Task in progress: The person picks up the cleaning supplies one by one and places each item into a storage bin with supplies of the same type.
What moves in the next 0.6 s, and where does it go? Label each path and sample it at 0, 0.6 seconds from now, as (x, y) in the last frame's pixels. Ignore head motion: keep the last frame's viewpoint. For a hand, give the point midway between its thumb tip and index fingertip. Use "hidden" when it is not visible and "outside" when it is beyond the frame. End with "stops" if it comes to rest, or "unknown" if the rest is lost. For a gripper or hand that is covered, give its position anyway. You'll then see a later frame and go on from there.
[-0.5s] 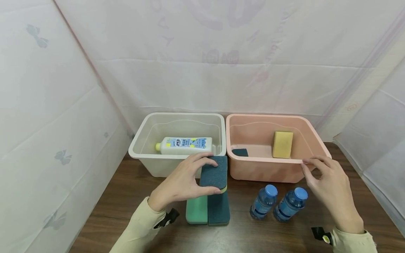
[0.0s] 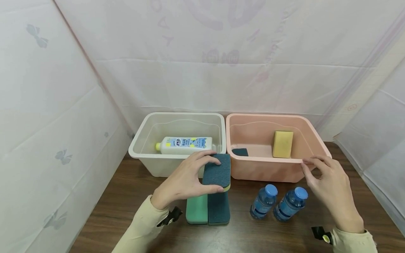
yellow sponge with dark green scouring side: (217, 171) (220, 163)
left hand: (216, 178) (220, 169)

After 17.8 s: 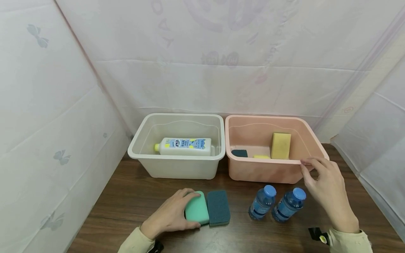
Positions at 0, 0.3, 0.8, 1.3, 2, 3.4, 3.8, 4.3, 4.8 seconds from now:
mint green sponge: (197, 208) (197, 208) (196, 206) (196, 205) (197, 204) (199, 200) (199, 196) stops
left hand: (196, 210) (196, 210) (194, 209) (195, 208) (195, 208) (198, 202) (197, 200) stops

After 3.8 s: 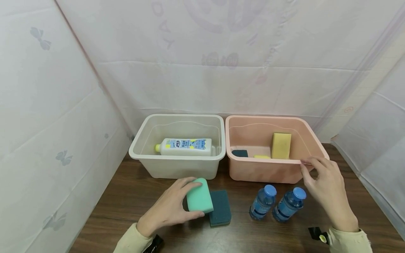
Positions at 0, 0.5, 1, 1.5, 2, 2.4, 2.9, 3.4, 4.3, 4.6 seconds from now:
mint green sponge: (200, 196) (200, 195) (201, 194) (202, 193) (204, 191) (205, 189) (213, 186) (216, 183) (223, 178) (224, 177)

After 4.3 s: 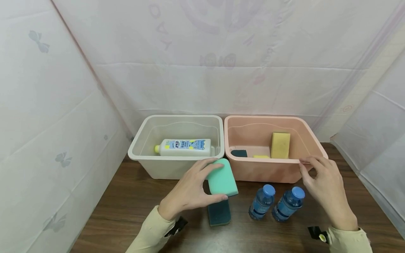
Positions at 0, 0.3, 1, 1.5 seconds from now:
mint green sponge: (222, 178) (223, 177) (224, 173) (226, 170)

